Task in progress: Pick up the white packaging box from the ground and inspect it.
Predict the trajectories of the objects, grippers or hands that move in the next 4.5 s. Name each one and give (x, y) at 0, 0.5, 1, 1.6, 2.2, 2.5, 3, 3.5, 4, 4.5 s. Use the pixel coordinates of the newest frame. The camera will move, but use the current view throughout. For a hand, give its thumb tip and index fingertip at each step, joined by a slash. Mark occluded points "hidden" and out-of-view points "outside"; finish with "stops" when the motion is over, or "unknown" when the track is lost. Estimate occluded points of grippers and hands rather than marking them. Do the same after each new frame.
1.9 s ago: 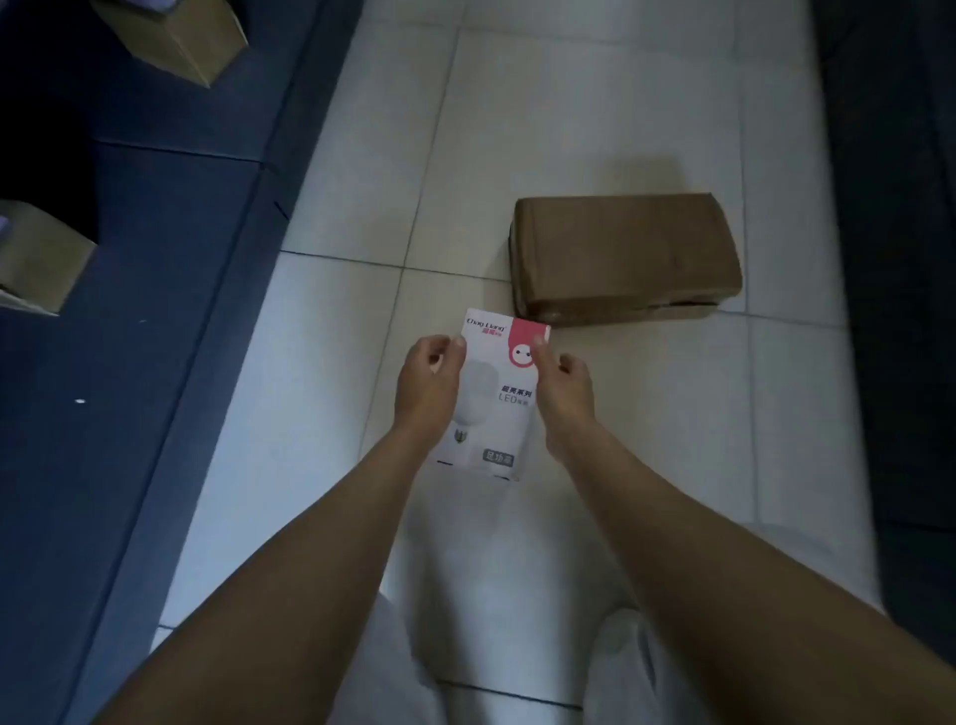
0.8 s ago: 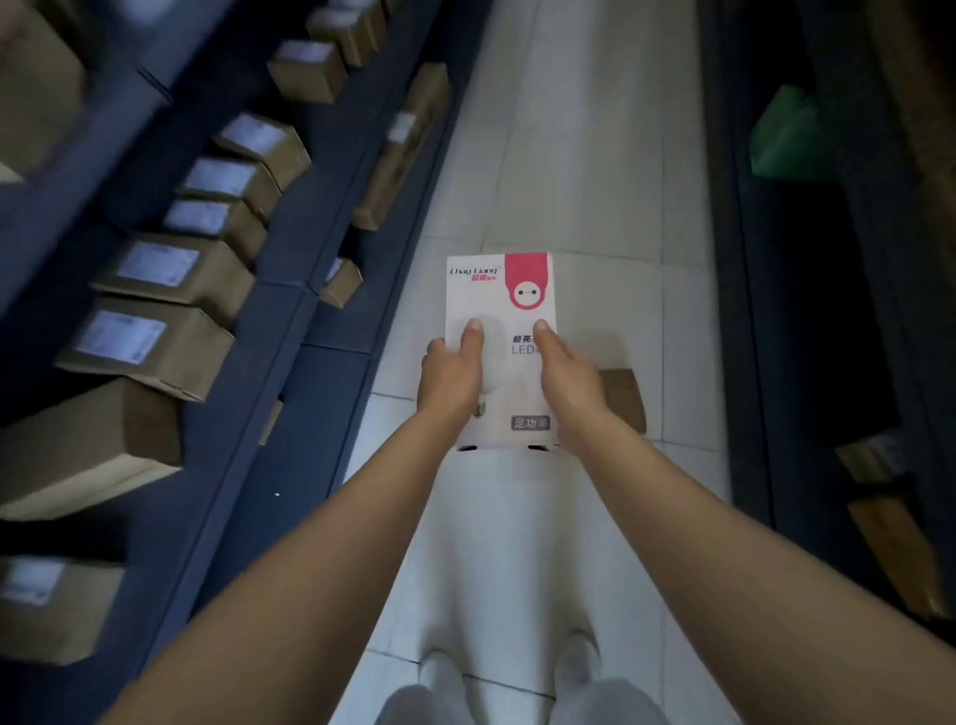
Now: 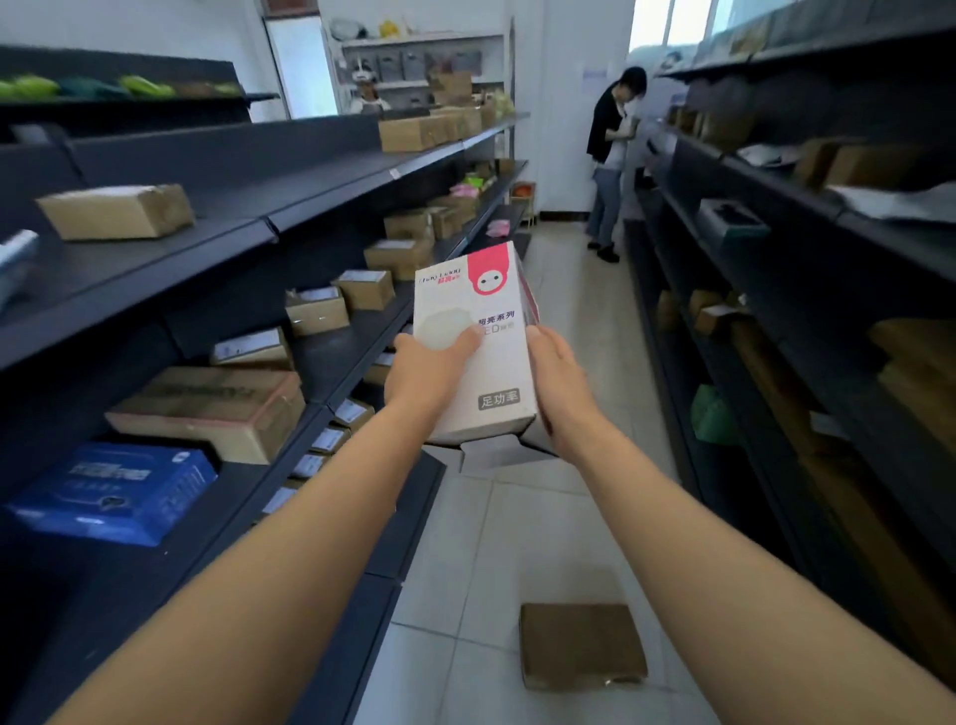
white and pink LED bulb box: (481, 353) (469, 390) (477, 376) (461, 378) (458, 411) (456, 429) (471, 413) (451, 349) (448, 308) (421, 251)
left hand: (473, 323)/(421, 337) (500, 303)/(448, 326) (437, 347)/(450, 357) (399, 332)/(382, 328) (442, 324)/(421, 350) (437, 309)/(447, 381) (402, 363)/(419, 379) (402, 361)/(397, 340) (406, 323)/(397, 298) (376, 275)/(363, 238)
right hand: (519, 330)/(515, 332) (497, 337)/(505, 377) (516, 335)/(501, 337) (487, 314)/(487, 367) (483, 387)/(499, 393) (489, 369)/(490, 374) (514, 305)/(491, 355) (503, 324)/(478, 325) (503, 304)/(481, 287) (474, 265)/(462, 237)

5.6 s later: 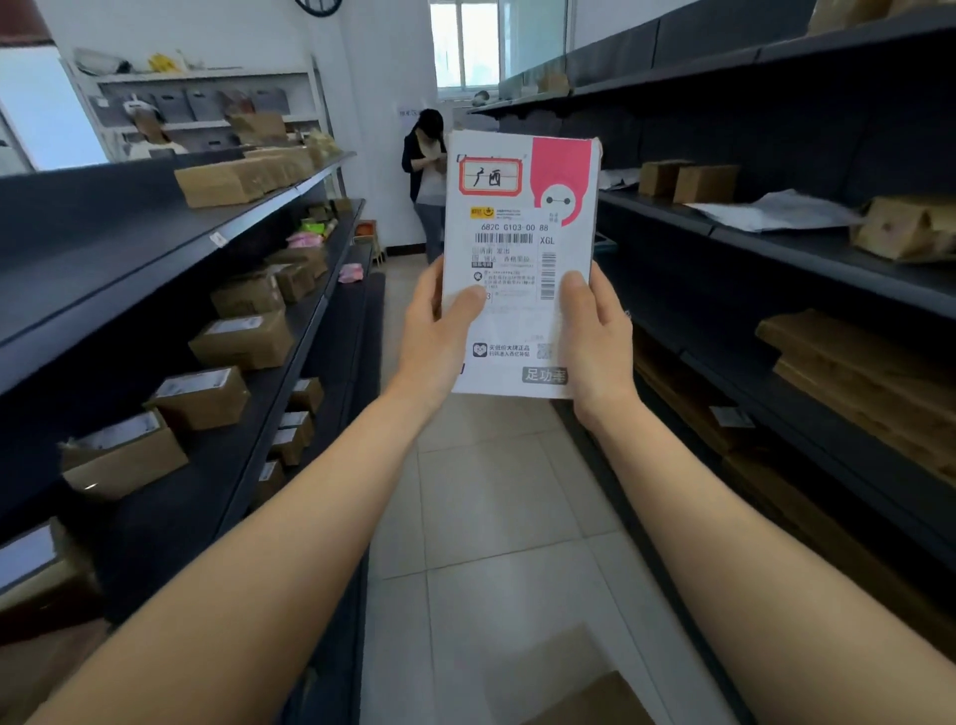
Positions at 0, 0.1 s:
white and pink LED bulb box: (520, 266) (491, 256)
left hand: (476, 293)/(462, 260) (451, 280)/(439, 248)
right hand: (564, 283)/(548, 256) (533, 271)/(519, 246)

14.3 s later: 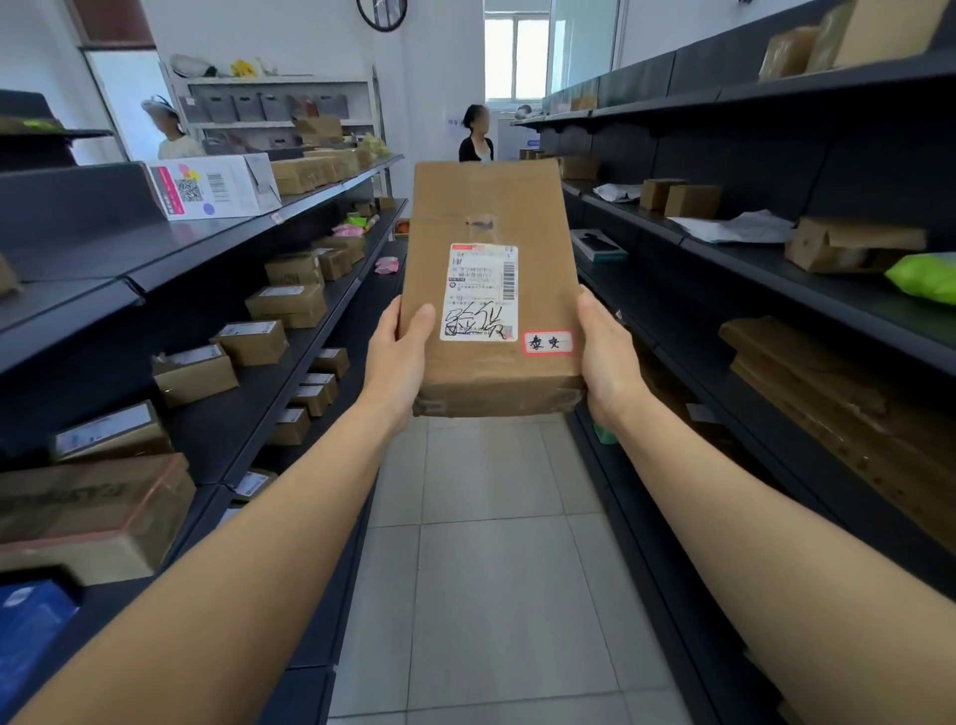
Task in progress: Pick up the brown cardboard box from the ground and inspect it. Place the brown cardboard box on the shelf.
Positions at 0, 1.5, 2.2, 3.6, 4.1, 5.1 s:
brown taped cardboard box: (491, 288) (498, 200) (487, 182) (512, 203) (534, 238) (600, 252)
left hand: (427, 303)/(417, 294) (459, 224)/(447, 217) (458, 200)/(453, 193) (489, 214)/(491, 212) (513, 240)/(516, 242) (586, 246)/(592, 251)
right hand: (578, 290)/(551, 290) (544, 217)/(547, 216) (519, 201)/(526, 197) (524, 216)/(536, 216) (547, 242)/(557, 245) (605, 253)/(617, 262)

